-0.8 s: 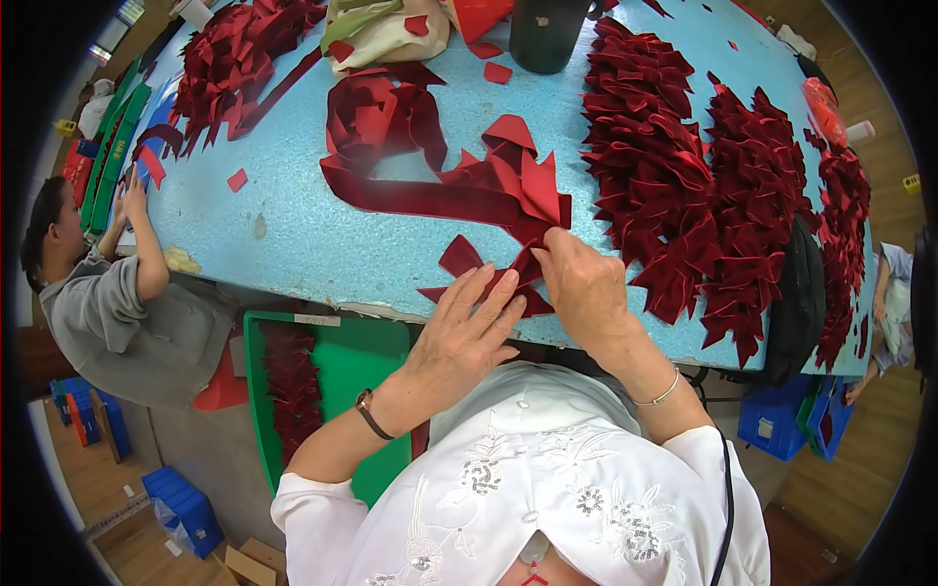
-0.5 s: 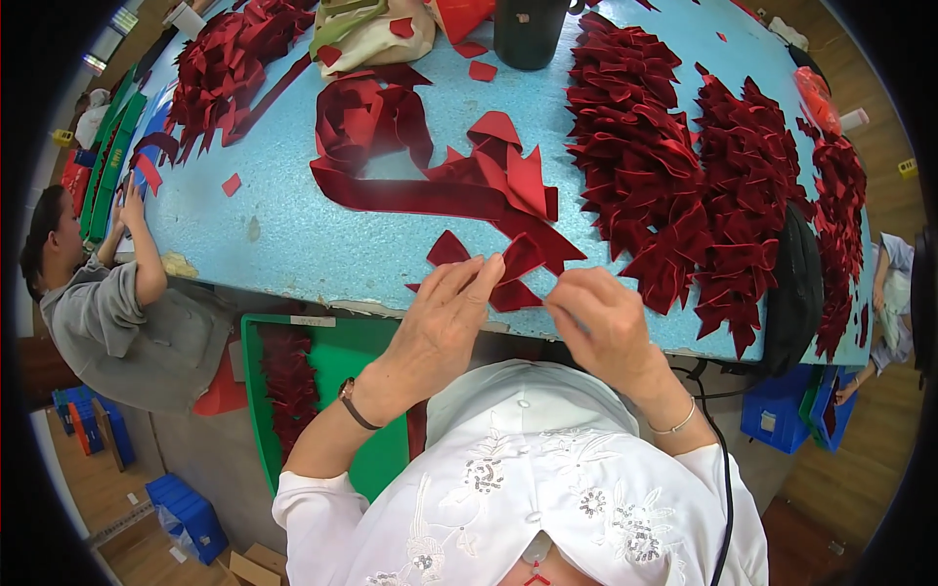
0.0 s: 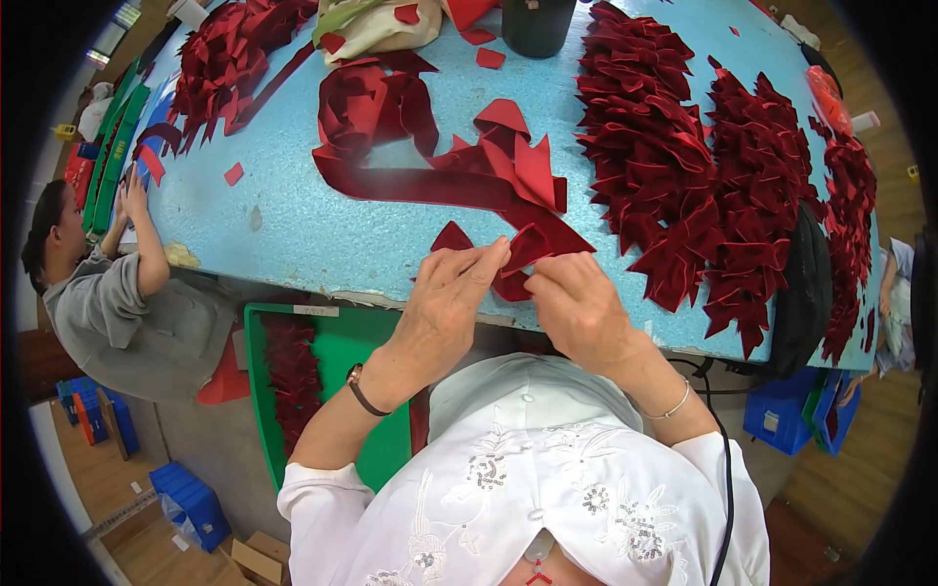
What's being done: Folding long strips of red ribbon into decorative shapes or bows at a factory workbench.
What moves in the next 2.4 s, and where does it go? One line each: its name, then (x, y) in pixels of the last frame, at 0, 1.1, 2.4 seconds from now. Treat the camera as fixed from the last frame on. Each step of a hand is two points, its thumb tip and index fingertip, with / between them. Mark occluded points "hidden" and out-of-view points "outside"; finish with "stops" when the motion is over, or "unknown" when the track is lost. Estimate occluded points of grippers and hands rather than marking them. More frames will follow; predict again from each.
left hand: (474, 291)/(503, 239) (511, 322)/(508, 258) (491, 286)/(502, 263)
right hand: (544, 297)/(536, 285) (537, 338)/(524, 317) (535, 300)/(522, 284)

